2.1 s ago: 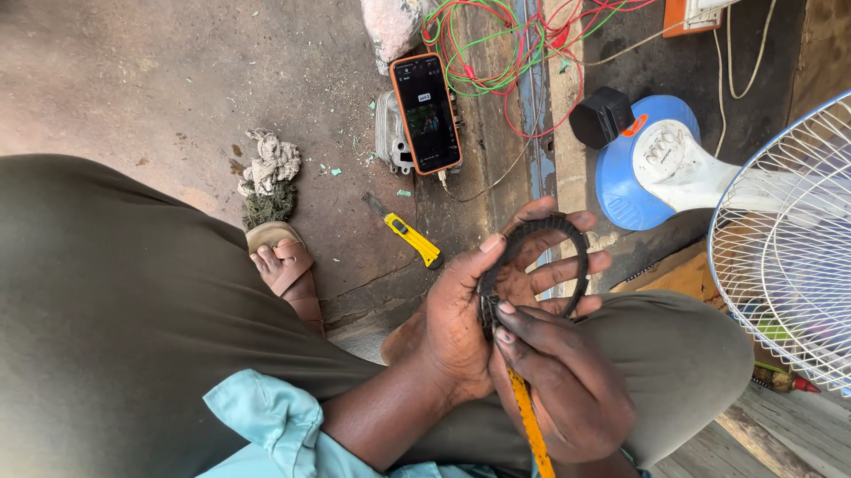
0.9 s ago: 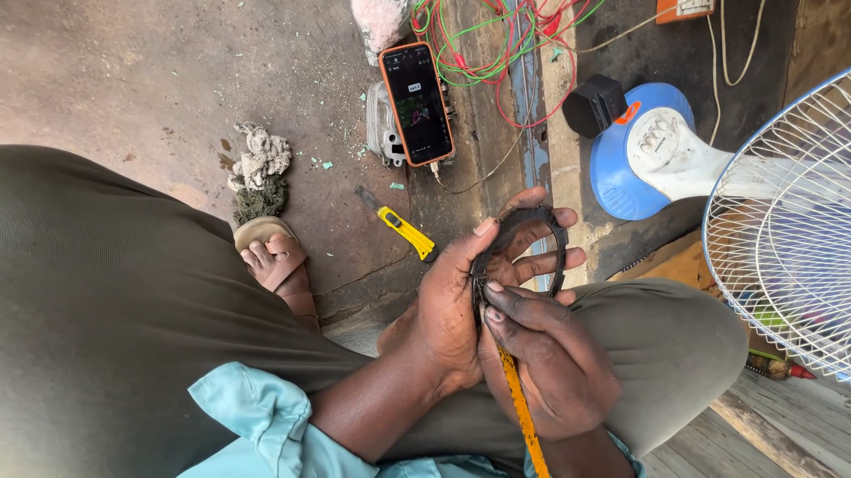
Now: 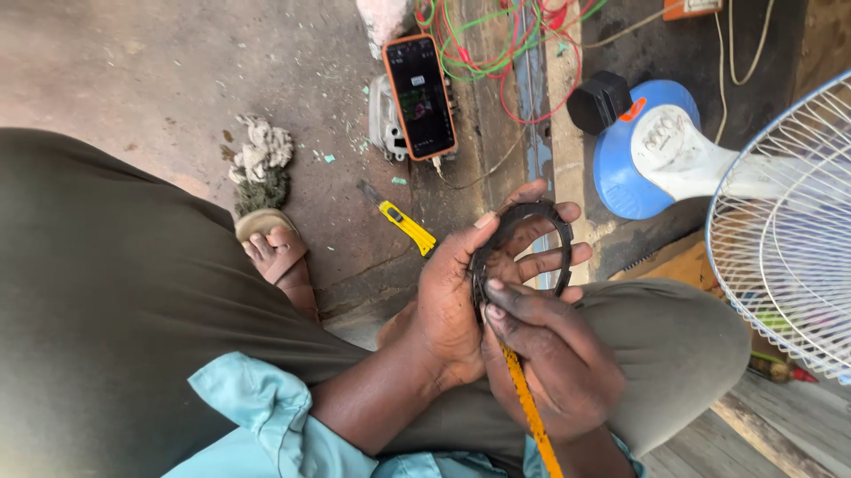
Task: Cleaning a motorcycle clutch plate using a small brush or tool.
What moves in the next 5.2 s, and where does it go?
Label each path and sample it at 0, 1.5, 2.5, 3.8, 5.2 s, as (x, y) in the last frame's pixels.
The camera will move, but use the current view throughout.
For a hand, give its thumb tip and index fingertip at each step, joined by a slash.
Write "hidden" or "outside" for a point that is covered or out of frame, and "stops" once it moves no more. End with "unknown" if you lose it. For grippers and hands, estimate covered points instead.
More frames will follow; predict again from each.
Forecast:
black clutch plate ring: (521, 266) (540, 264) (536, 278) (527, 264) (526, 267)
orange hacksaw blade: (524, 394) (685, 321) (686, 328) (652, 301) (629, 279)
left hand: (486, 215)/(545, 189) (495, 206)/(567, 175) (494, 237)/(561, 227) (482, 227)/(552, 176) (483, 228)/(557, 183)
right hand: (487, 306)/(496, 312) (573, 330)/(586, 301) (567, 296)/(580, 288) (542, 309)/(557, 294) (518, 303)/(533, 286)

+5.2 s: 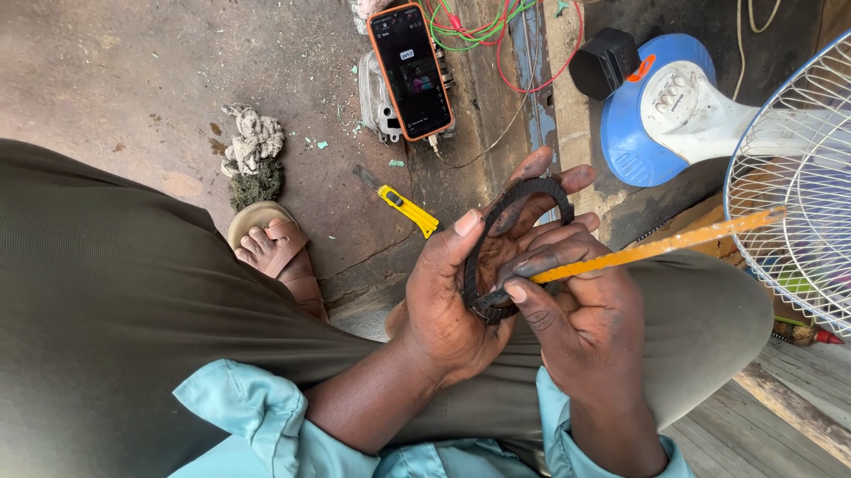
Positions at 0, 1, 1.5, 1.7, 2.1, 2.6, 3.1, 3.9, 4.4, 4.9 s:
orange hacksaw blade: (632, 255) (635, 262) (626, 261) (632, 252) (639, 257) (610, 254) (608, 250) (610, 248) (622, 255) (612, 252)
left hand: (466, 210)/(550, 155) (452, 215)/(543, 149) (458, 219)/(539, 155) (459, 214)/(541, 155) (462, 215)/(544, 154) (456, 220)/(534, 161) (491, 217)/(551, 173) (482, 214)/(545, 170) (476, 215)/(547, 166) (475, 216)/(546, 171)
right hand: (513, 286)/(529, 267) (515, 286)/(531, 268) (510, 290)/(521, 273) (523, 279)/(538, 262) (525, 286)/(538, 273) (502, 287)/(514, 271) (532, 281)/(539, 269) (520, 293)/(529, 279) (527, 284)/(538, 269) (523, 282)/(528, 273)

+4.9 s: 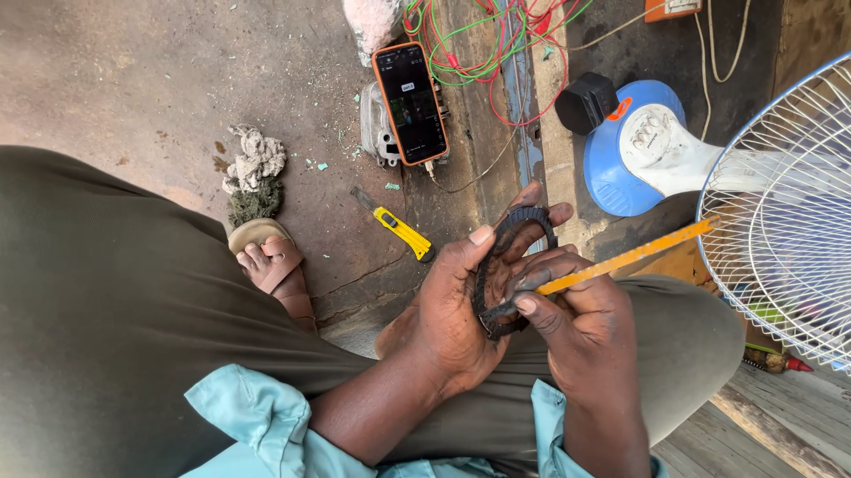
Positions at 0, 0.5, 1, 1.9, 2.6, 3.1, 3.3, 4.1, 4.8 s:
orange hacksaw blade: (601, 268) (604, 265) (605, 266) (608, 267) (607, 268) (608, 267) (611, 269) (678, 329) (681, 293)
right hand: (520, 296)/(525, 288) (522, 294)/(525, 288) (523, 296)/(527, 282) (525, 304)/(532, 287) (523, 300)/(529, 285) (527, 301)/(532, 285) (528, 300)/(535, 285) (606, 304)/(598, 287) (619, 314)/(633, 302)

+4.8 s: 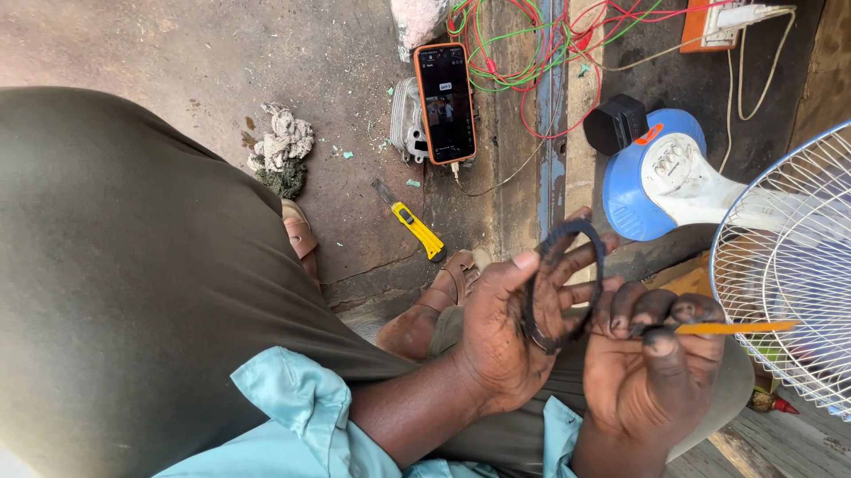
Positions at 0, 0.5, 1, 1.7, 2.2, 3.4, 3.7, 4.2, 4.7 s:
black clutch plate ring: (564, 285) (567, 286) (564, 280) (559, 269) (549, 270) stops
orange hacksaw blade: (718, 328) (724, 373) (710, 372) (698, 328) (689, 326) (679, 316) stops
left hand: (521, 247)/(589, 213) (540, 255)/(600, 220) (529, 234)/(591, 217) (511, 224)/(585, 205) (503, 227)/(575, 213) (508, 234)/(574, 212) stops
right hand: (653, 341)/(666, 331) (618, 339)/(628, 326) (598, 314)/(604, 308) (562, 324)/(570, 309) (544, 321)/(551, 309) (543, 324)/(543, 319) (547, 317)/(549, 307) stops

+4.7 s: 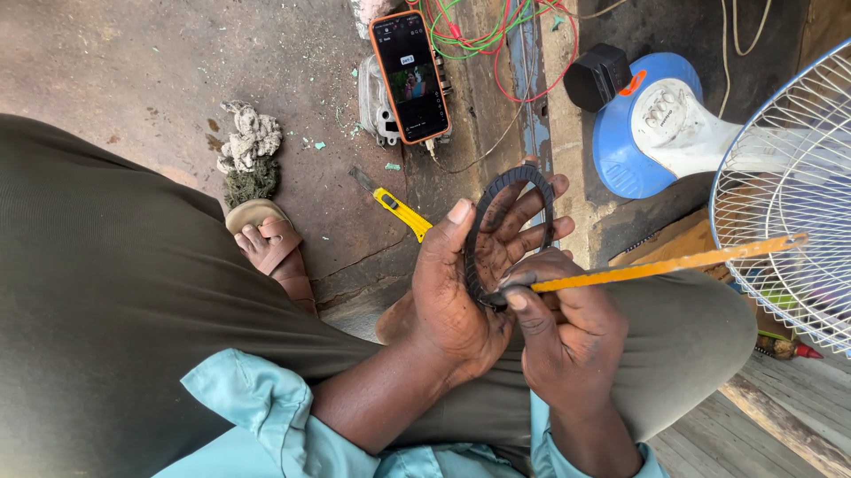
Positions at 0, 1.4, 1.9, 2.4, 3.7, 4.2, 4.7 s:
black clutch plate ring: (509, 236) (522, 243) (525, 240) (511, 225) (503, 214) (492, 204) (487, 186)
orange hacksaw blade: (649, 270) (657, 266) (675, 292) (676, 312) (669, 328) (662, 351) (534, 386)
left hand: (458, 201)/(540, 173) (478, 203)/(549, 186) (471, 199)/(558, 178) (447, 183)/(540, 158) (434, 174)/(530, 147) (422, 166)/(517, 133) (386, 160)/(507, 113)
right hand: (512, 292)/(514, 277) (521, 292)/(527, 277) (536, 298)/(549, 276) (551, 296)/(563, 288) (535, 289)/(550, 285) (516, 293)/(532, 283) (496, 337)/(510, 327)

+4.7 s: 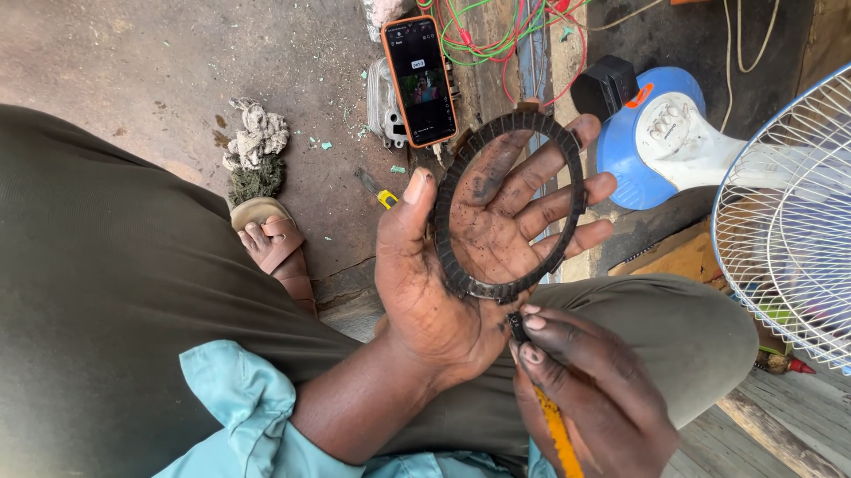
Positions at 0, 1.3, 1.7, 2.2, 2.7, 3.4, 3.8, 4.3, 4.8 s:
black clutch plate ring: (509, 204) (517, 224) (512, 224) (504, 227) (503, 218) (504, 222) stops
orange hacksaw blade: (549, 405) (541, 405) (533, 405) (526, 402) (530, 399) stops
left hand: (411, 176)/(532, 133) (446, 209)/(566, 147) (446, 208)/(554, 136) (435, 208)/(523, 123) (439, 200)/(522, 119) (441, 200)/(527, 128) (437, 197)/(529, 131) stops
right hand: (510, 353)/(526, 344) (500, 348)/(526, 344) (495, 351)/(519, 346) (490, 338)/(514, 332) (492, 332)/(516, 329) (493, 327)/(517, 327) (491, 339)/(522, 345) (494, 336)/(520, 341) (500, 330)/(525, 335)

